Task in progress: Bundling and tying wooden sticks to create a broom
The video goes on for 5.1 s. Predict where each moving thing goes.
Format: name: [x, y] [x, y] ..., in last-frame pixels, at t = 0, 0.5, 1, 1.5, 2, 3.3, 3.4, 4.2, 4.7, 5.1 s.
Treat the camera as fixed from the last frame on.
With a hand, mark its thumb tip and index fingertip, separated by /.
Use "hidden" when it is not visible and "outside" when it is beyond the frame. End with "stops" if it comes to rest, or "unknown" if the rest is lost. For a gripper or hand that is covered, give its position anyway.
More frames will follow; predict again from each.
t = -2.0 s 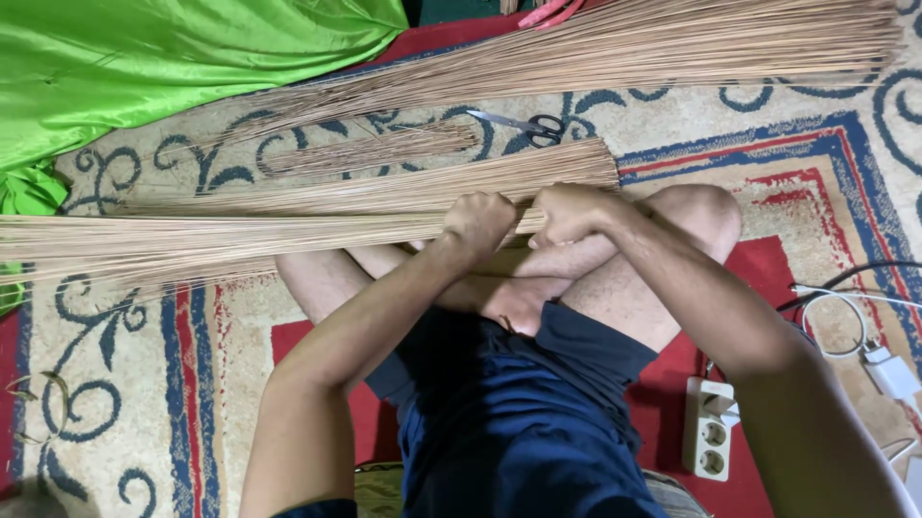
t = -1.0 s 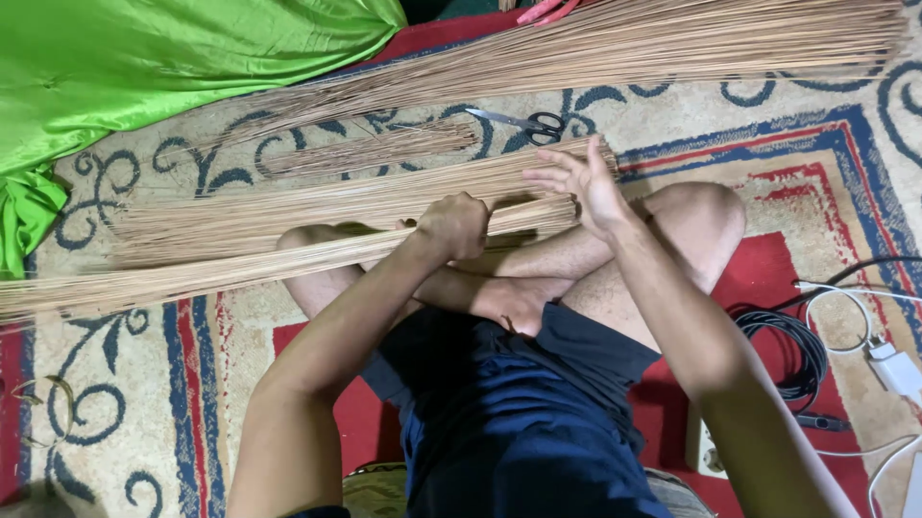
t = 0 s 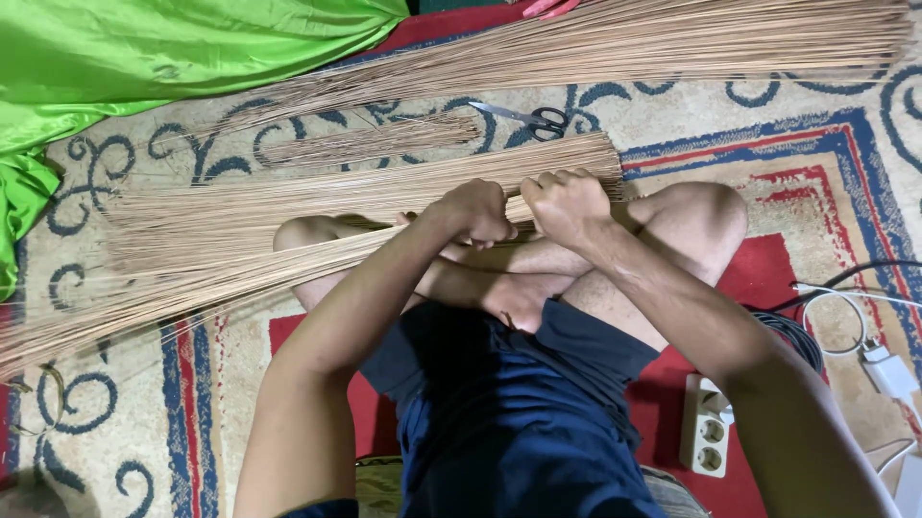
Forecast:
bundle of thin wooden sticks: [288, 268] [286, 281] [297, 257] [289, 313] [303, 315] [292, 304] [291, 297] [307, 277] stops
red plastic tie strip: [563, 9] [563, 9] [563, 9] [563, 9] outside [574, 207] [558, 218] [537, 222] stops
left hand: [506, 235]/[498, 245] [485, 237]/[476, 234] [484, 223]/[476, 218] [462, 237]/[452, 235] [469, 254]/[480, 252] [490, 224]/[476, 225] [502, 226]/[487, 227] [521, 229]/[508, 227] stops
right hand: [540, 201]/[536, 201] [678, 104]/[621, 103] [585, 127]/[535, 145] [577, 110]/[577, 103] [597, 95]/[598, 88] [554, 194]/[553, 188] [532, 205]/[534, 202] [519, 217]/[519, 211] [513, 226]/[515, 215] [513, 226]/[515, 215]

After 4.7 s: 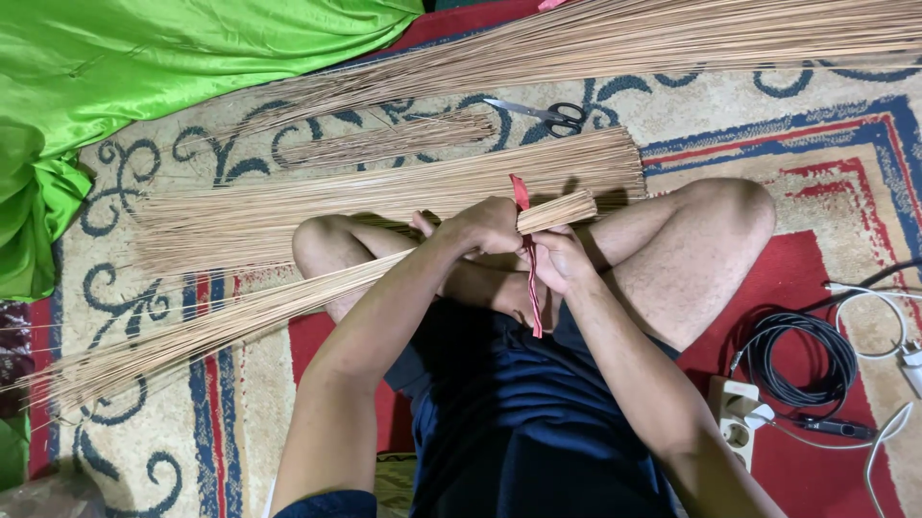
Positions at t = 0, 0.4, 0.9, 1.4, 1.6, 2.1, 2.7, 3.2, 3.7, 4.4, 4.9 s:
bundle of thin wooden sticks: [310, 295] [308, 294] [309, 294] [308, 293] [308, 293] [312, 294] [310, 296] [311, 295] [314, 296] [308, 286] [324, 275]
red plastic tie strip: [532, 252] [532, 250] [532, 247] [530, 245] [532, 245] [536, 249] [538, 253] [546, 252] [553, 257] [549, 249] [559, 239]
left hand: [522, 250]/[508, 246] [527, 243]/[512, 241] [527, 240]/[509, 238] [527, 243]/[507, 244] [531, 245]/[509, 241] [520, 243]/[510, 236] [517, 247]/[512, 241] [514, 245]/[515, 240] [524, 241]/[523, 234] [524, 244]/[525, 235] [533, 275]/[520, 267]
right hand: [522, 234]/[524, 223] [522, 234]/[524, 223] [524, 231]/[524, 220] [522, 230]/[522, 213] [522, 226]/[524, 213] [521, 233]/[525, 221] [525, 239]/[526, 225] [523, 230]/[530, 220] [533, 243]/[544, 236] [553, 253]/[555, 260] [553, 228]/[570, 237]

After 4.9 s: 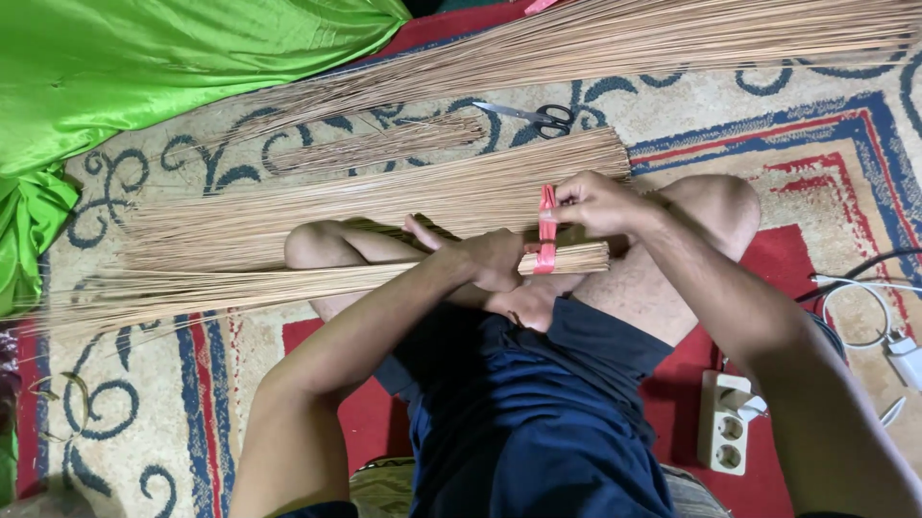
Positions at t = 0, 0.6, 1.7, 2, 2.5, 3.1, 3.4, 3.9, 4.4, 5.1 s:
bundle of thin wooden sticks: [317, 282] [311, 313] [302, 320] [302, 320] [303, 315] [299, 324] [309, 314] [308, 314] [309, 367] [308, 374]
red plastic tie strip: [547, 237] [530, 203] [530, 211] [530, 215] [533, 214] [522, 198] [533, 214] [544, 232] [558, 245] [568, 258]
left hand: [525, 275]/[513, 268] [530, 239]/[523, 226] [531, 244]/[523, 235] [532, 243]/[526, 236] [536, 243]/[533, 232] [524, 223]/[515, 219] [529, 240]/[530, 231] [547, 262]/[535, 258] [564, 274]/[548, 275] [566, 246]/[565, 257]
right hand: [544, 228]/[561, 236] [548, 204]/[545, 207] [550, 217]/[544, 215] [548, 221]/[544, 219] [544, 204]/[537, 181] [537, 216]/[530, 226] [548, 233]/[545, 245] [546, 244]/[560, 259] [561, 259]/[571, 265] [574, 263]/[568, 242]

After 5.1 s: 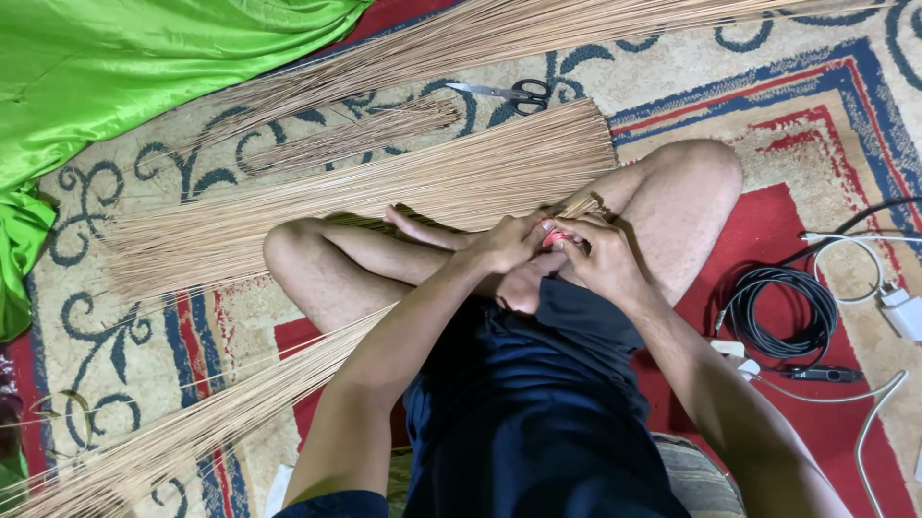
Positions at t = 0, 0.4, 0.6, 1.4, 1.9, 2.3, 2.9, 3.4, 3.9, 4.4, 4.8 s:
bundle of thin wooden sticks: [295, 374] [294, 380] [295, 370] [311, 352] [308, 352] [311, 350] [312, 355] stops
red plastic tie strip: [550, 236] [532, 215] [531, 212] [531, 215] [534, 217] [535, 229] stops
left hand: [547, 224]/[548, 236] [528, 193]/[534, 224] [538, 189]/[533, 221] [526, 206]/[523, 214] [528, 206]/[524, 215] [537, 215]/[528, 224] [532, 225]/[539, 217] [540, 232]/[541, 228] [541, 231]/[537, 234] [528, 227]/[539, 216] [534, 230]/[540, 222]
right hand: [556, 241]/[548, 220] [559, 236]/[550, 231] [562, 233]/[555, 228] [556, 233]/[551, 224] [550, 232]/[548, 233] [542, 232]/[550, 244] [549, 234]/[559, 213] [544, 235]/[541, 221] [540, 232]/[532, 220] stops

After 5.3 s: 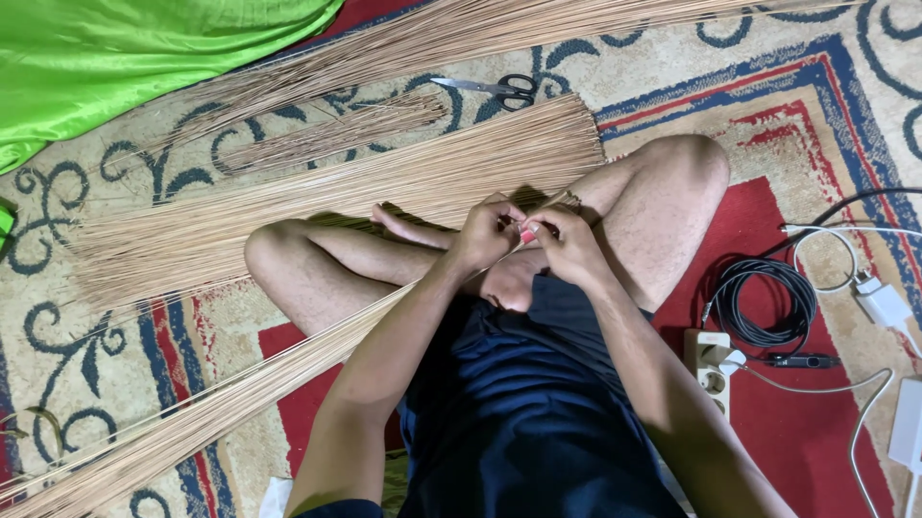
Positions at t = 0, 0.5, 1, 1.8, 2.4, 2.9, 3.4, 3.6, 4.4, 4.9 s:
right hand: [530, 225]/[521, 222] [527, 233]/[523, 225] [537, 231]/[537, 220] [535, 217]/[540, 225] [535, 218]/[543, 225] [536, 220]/[540, 226] [531, 228]/[530, 229] [539, 227]/[536, 221] [525, 224]/[525, 214] [533, 218]/[532, 210]

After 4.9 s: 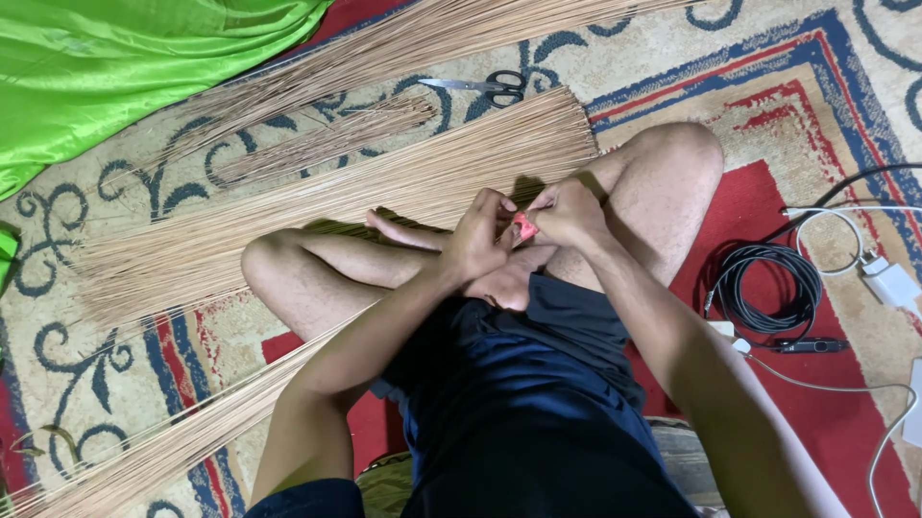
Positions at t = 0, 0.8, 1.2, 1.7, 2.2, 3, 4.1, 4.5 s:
bundle of thin wooden sticks: [288, 374] [302, 371] [299, 374] [310, 328] [296, 237] [309, 222] [263, 296] [268, 295]
red plastic tie strip: [524, 226] [519, 224] [521, 208] [600, 52] outside outside hidden hidden
red plastic tie strip: hidden hidden hidden outside outside outside [513, 126] [527, 131]
left hand: [516, 228]/[512, 211] [515, 246]/[499, 229] [516, 240]/[496, 230] [475, 171]/[459, 172] [460, 128]/[450, 132] [444, 123]/[441, 112] [483, 223]/[462, 213] [471, 247]/[454, 233]
right hand: [525, 217]/[525, 209] [532, 231]/[531, 219] [548, 217]/[549, 206] [627, 58]/[636, 52] outside [505, 13]/outside [553, 58]/[517, 92] [546, 90]/[511, 113]

